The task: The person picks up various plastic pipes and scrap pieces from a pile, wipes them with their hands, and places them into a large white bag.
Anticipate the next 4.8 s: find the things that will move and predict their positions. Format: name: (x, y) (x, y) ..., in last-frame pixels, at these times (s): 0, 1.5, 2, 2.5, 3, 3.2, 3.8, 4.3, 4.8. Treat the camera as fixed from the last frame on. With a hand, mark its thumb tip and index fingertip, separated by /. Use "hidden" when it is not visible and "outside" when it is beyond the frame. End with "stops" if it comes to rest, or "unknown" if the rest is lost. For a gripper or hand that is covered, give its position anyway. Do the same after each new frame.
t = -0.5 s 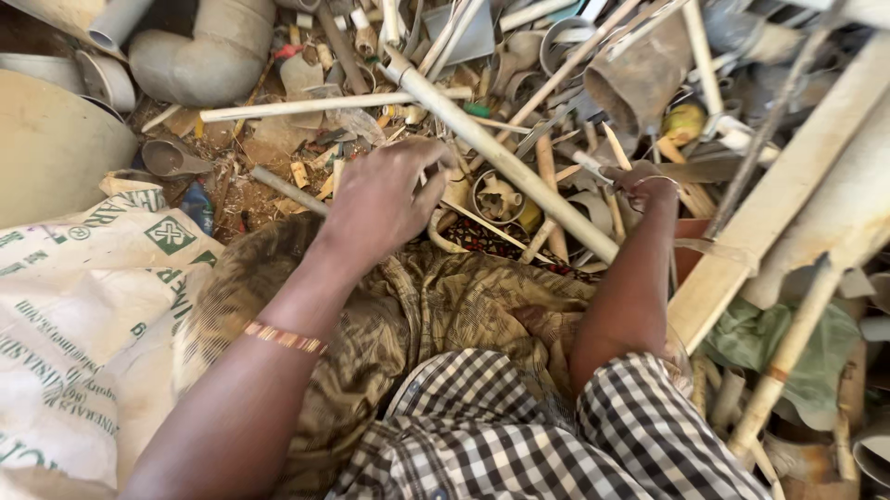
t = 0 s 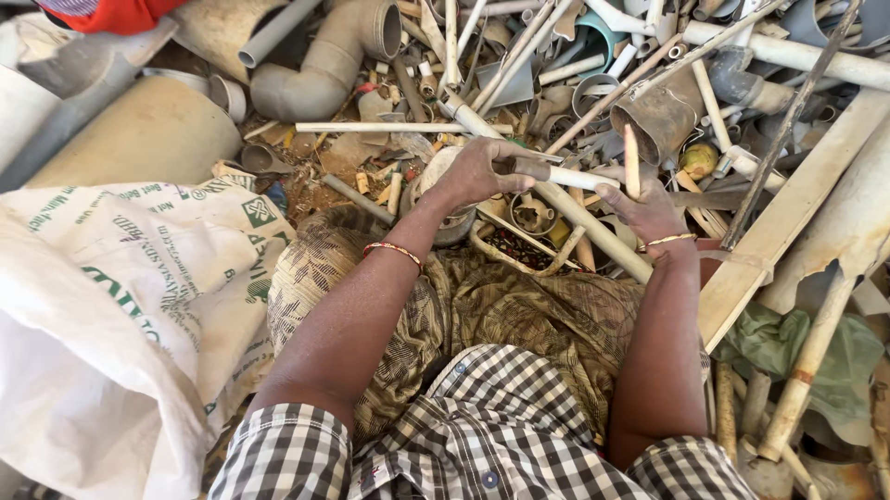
short white pipe with gray fitting: (563, 175) (514, 155) (489, 153) (497, 172) (511, 212) (506, 222) (515, 186) (530, 160) (537, 174)
pointed beige plastic scrap: (631, 161) (549, 174) (555, 165) (516, 248) stops
left hand: (530, 188)/(534, 158) (515, 162)/(512, 152) (498, 163)/(480, 134) (502, 185)/(490, 170) (496, 204)/(493, 196) (491, 215)/(478, 212) (511, 196)/(501, 184) (533, 144)/(549, 152) (543, 117)/(560, 129)
right hand: (599, 188)/(599, 179) (512, 195)/(502, 199) (554, 201)/(565, 179) (536, 201)/(545, 155) (501, 238)/(524, 243) (494, 242)/(504, 242) (532, 184)/(548, 170) (530, 180)/(517, 176) (557, 185)/(522, 194)

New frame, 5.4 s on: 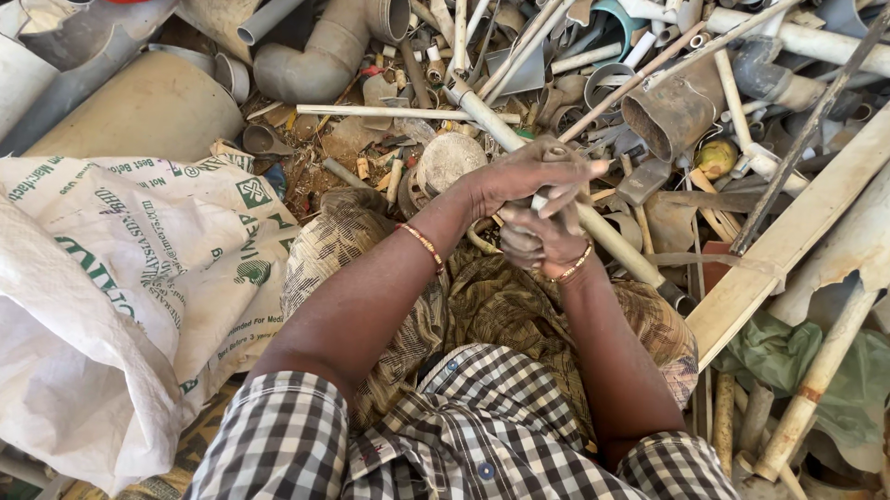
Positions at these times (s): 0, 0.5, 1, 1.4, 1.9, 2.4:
short white pipe with gray fitting: (542, 194) (545, 166) (565, 217) (554, 202) (562, 158) (572, 160)
left hand: (585, 169)/(579, 186) (583, 141)/(566, 154) (601, 220)/(574, 224) (580, 207)/(579, 198) (522, 165)/(520, 145) (540, 172)/(529, 153)
right hand: (513, 216)/(516, 223) (517, 182)/(524, 204) (544, 190)/(533, 179) (535, 173)/(548, 162) (590, 176)/(600, 154) (595, 178)/(608, 155)

